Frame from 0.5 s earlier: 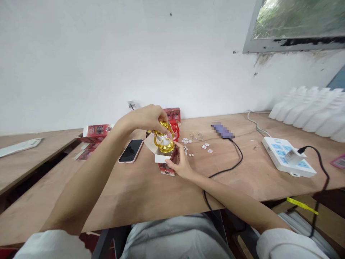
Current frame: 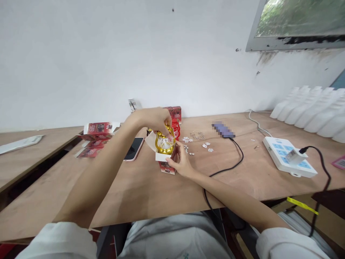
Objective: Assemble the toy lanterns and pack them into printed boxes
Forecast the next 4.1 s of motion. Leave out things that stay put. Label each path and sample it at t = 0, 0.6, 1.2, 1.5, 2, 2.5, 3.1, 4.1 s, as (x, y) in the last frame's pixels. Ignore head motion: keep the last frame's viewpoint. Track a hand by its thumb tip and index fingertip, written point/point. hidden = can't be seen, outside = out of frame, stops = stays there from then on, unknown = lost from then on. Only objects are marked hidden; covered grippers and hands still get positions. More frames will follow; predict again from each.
gold toy lantern: (164, 142) (164, 146) (166, 144) (169, 146) (168, 148) (166, 151) hidden hidden
left hand: (169, 136)/(166, 133) (168, 143)/(169, 140) (170, 144)/(174, 137) (168, 150)/(174, 145) (167, 152)/(169, 148) (162, 163)/(178, 136) (164, 147)/(170, 144) (169, 147)/(175, 138)
right hand: (166, 160)/(173, 141) (166, 159)/(173, 141) (167, 158)/(174, 140) (165, 160)/(173, 142) (166, 160)/(174, 140) (162, 168)/(174, 138) (167, 160)/(171, 144) (168, 161)/(167, 153)

